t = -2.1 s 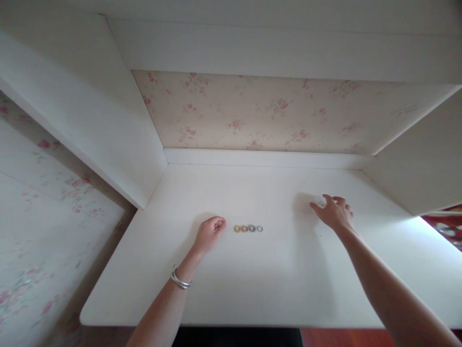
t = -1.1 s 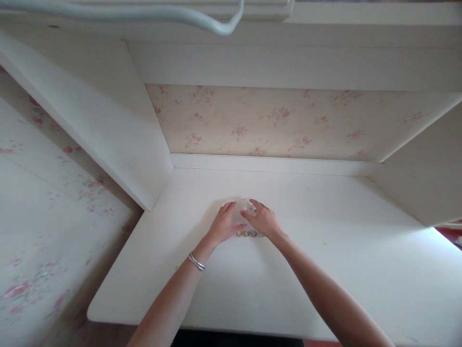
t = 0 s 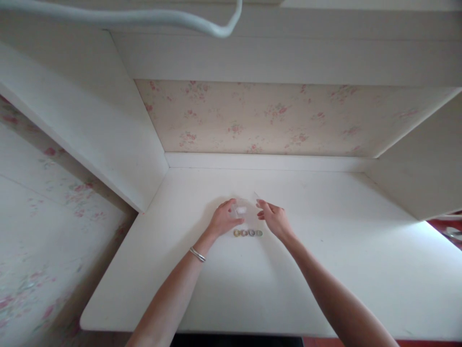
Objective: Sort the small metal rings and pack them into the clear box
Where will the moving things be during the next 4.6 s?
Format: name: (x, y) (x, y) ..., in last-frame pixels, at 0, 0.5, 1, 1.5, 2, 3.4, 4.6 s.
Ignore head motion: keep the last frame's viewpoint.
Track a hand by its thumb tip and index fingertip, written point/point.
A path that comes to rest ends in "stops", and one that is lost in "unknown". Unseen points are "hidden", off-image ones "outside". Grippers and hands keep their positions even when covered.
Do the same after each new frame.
clear plastic lid: (256, 200) (286, 211) (295, 220) stops
left hand: (244, 221)/(238, 201) (242, 220)/(236, 201) (241, 223)/(239, 207) (234, 225)/(235, 217) (237, 237)/(241, 234) (230, 214)/(233, 213) (226, 233)/(229, 234)
right hand: (261, 201)/(255, 206) (297, 212)/(292, 215) (305, 222)/(306, 221) (296, 231)/(294, 229) (261, 239)/(257, 237) (256, 242)/(251, 238) (243, 222)/(239, 223)

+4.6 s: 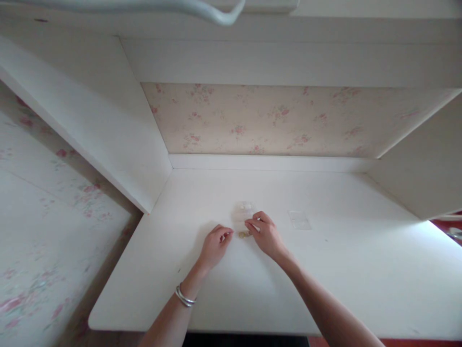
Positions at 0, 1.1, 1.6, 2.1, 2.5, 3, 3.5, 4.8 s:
small gold ring: (242, 234) (242, 234) (242, 234) (242, 234) (242, 234) (242, 234) (241, 236) (244, 208)
left hand: (231, 233)/(235, 234) (242, 239)/(244, 237) (245, 238)/(248, 240) (243, 215)/(244, 216) (243, 203)/(244, 204) (230, 224)/(231, 223) (231, 227)/(232, 228) (240, 239)/(239, 243)
right hand: (248, 222)/(244, 223) (272, 228)/(268, 228) (274, 231)/(269, 230) (276, 230)/(270, 229) (276, 229)/(270, 230) (263, 239)/(257, 238) (245, 240)/(241, 242) (269, 220)/(266, 220)

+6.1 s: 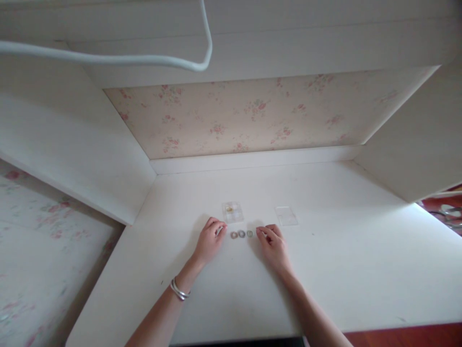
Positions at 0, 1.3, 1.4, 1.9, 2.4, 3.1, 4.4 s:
left hand: (226, 227)/(228, 228) (232, 223)/(234, 221) (230, 219)/(232, 216) (219, 234)/(222, 230) (219, 236)/(224, 235) (219, 239)/(225, 238) (230, 225)/(233, 224)
right hand: (259, 231)/(256, 230) (259, 232)/(255, 232) (259, 232)/(255, 231) (244, 239)/(241, 235) (235, 238)/(232, 238) (235, 221)/(233, 222) (255, 239)/(251, 238)

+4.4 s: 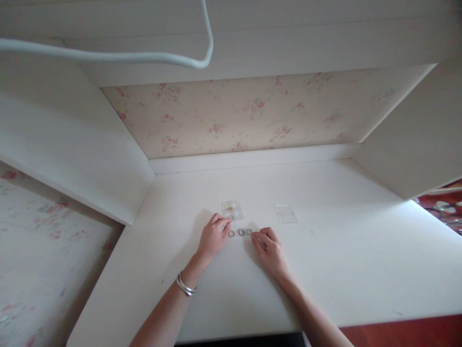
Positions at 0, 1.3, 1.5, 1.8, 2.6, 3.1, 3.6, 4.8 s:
left hand: (230, 224)/(233, 223) (219, 232)/(223, 232) (219, 233)/(223, 233) (219, 233)/(223, 233) (231, 238)/(235, 237) (231, 231)/(234, 233) (230, 214)/(232, 214) (219, 232)/(223, 233)
right hand: (255, 237)/(250, 237) (234, 236)/(231, 237) (233, 231)/(230, 231) (231, 219)/(229, 219) (254, 230)/(251, 229) (257, 229)/(252, 228) (258, 228)/(253, 228) (232, 233)/(231, 236)

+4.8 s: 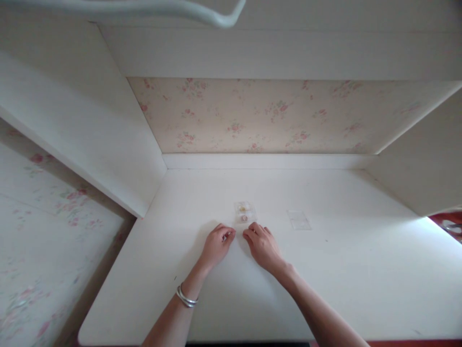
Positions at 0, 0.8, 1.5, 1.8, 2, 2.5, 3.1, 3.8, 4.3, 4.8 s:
small rose-gold ring: (245, 235) (244, 217) (244, 217) (244, 217) hidden hidden hidden hidden hidden hidden
left hand: (234, 232)/(237, 233) (235, 233)/(238, 235) (259, 238)/(260, 241) (259, 237)/(261, 240) (258, 230)/(261, 230) (250, 219)/(252, 218) (240, 235)/(244, 237) (240, 238)/(245, 239) (251, 241)/(254, 239) (258, 238)/(258, 240)
right hand: (247, 234)/(245, 237) (273, 227)/(270, 227) (276, 237)/(271, 237) (276, 237)/(271, 237) (277, 237)/(272, 237) (276, 239)/(270, 239) (258, 237)/(254, 236) (257, 217)/(254, 217) (275, 233)/(271, 232) (279, 234)/(274, 233)

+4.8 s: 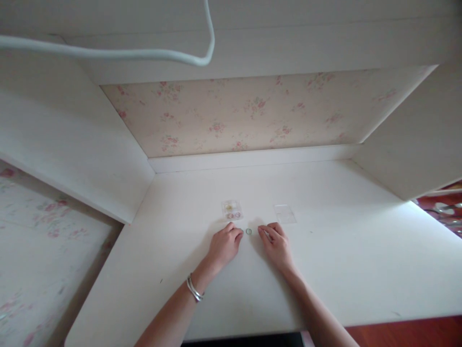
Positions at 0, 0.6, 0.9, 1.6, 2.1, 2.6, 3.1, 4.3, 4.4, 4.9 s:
small blue-grey ring: (240, 232) (240, 232) (240, 232) (240, 232) (240, 232) (240, 232) hidden (240, 234) (239, 234) (238, 215)
left hand: (242, 235)/(244, 237) (240, 214)/(242, 216) (230, 225)/(234, 225) (227, 235)/(232, 236) (227, 235)/(232, 236) (237, 238)/(241, 236) (241, 234)/(242, 236) (223, 228)/(225, 228) stops
right hand: (262, 230)/(258, 229) (264, 227)/(260, 227) (255, 235)/(250, 232) (243, 228)/(241, 227) (243, 216)/(241, 216) (259, 227)/(257, 227) (262, 227)/(258, 226) (241, 236)/(239, 237) (241, 235)/(239, 239) (240, 217)/(237, 218)

